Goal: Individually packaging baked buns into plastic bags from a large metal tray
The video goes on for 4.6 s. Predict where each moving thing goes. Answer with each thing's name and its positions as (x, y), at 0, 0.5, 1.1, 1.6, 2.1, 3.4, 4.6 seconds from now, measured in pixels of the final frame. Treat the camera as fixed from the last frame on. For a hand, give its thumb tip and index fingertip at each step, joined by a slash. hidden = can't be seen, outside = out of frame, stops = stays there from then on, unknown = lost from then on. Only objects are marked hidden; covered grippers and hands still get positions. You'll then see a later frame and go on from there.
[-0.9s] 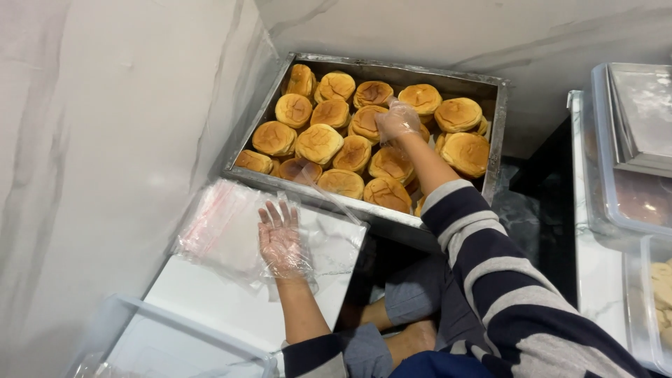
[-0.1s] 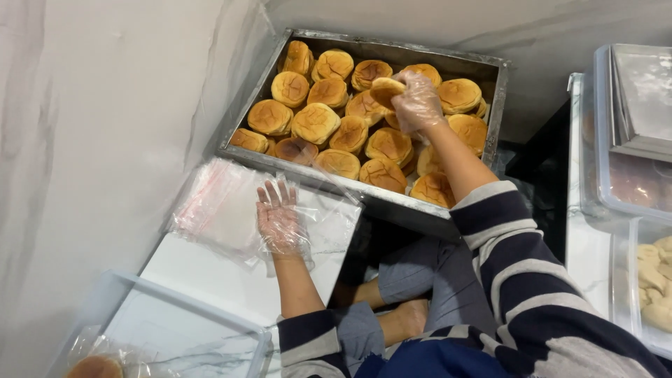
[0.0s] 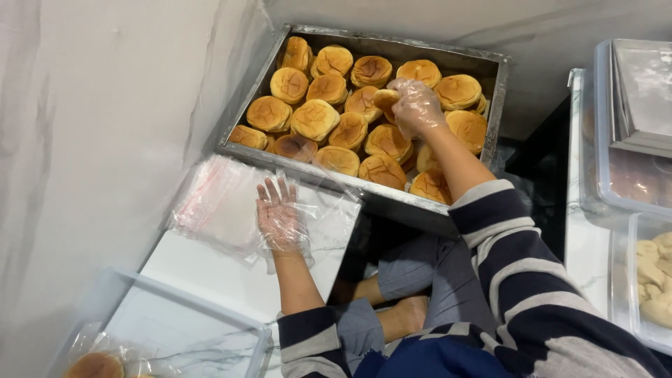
round golden bun: (388, 102) (395, 96) (344, 151) (335, 167) (333, 169) (324, 171) (320, 180)
clear plastic bag: (310, 205) (306, 206) (313, 205) (318, 202) (323, 196) (321, 193) (324, 190)
left hand: (255, 202)/(256, 186) (252, 202)/(254, 186) (256, 199)/(258, 185) (253, 193)/(269, 178) (280, 189)/(286, 175) (284, 182)/(305, 181) (270, 184)/(298, 183)
right hand: (400, 106)/(390, 92) (406, 90)/(413, 89) (352, 138)/(359, 128) (345, 149)/(346, 141) (347, 151)/(342, 145) (347, 152)/(336, 142) (345, 163)/(328, 153)

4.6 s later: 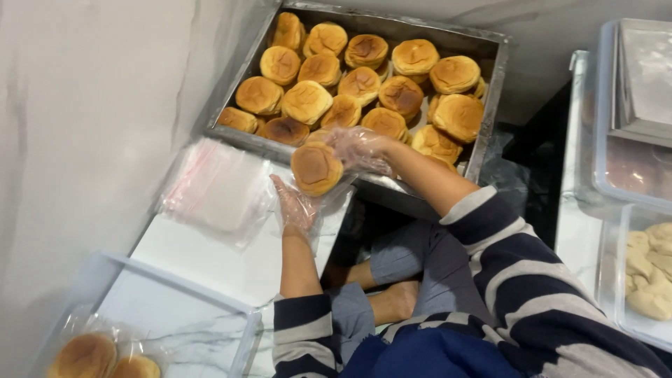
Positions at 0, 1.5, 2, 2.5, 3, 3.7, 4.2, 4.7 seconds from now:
round golden bun: (317, 168) (320, 160) (328, 194) (312, 211) (312, 212) (301, 211) (281, 222) (125, 344)
clear plastic bag: (320, 178) (322, 155) (325, 184) (309, 205) (308, 207) (302, 212) (283, 224) (123, 347)
left hand: (265, 172)/(294, 171) (267, 173)/(289, 160) (288, 180)/(287, 183) (275, 215)/(274, 215) (274, 215)/(272, 221) (271, 219)/(273, 201) (250, 227)/(250, 230) (64, 376)/(69, 376)
right hand: (342, 151)/(326, 141) (350, 128)/(351, 125) (353, 157)/(357, 154) (332, 179)/(338, 167) (336, 176)/(339, 169) (331, 186)/(327, 186) (313, 190)/(315, 191) (281, 215)/(281, 215)

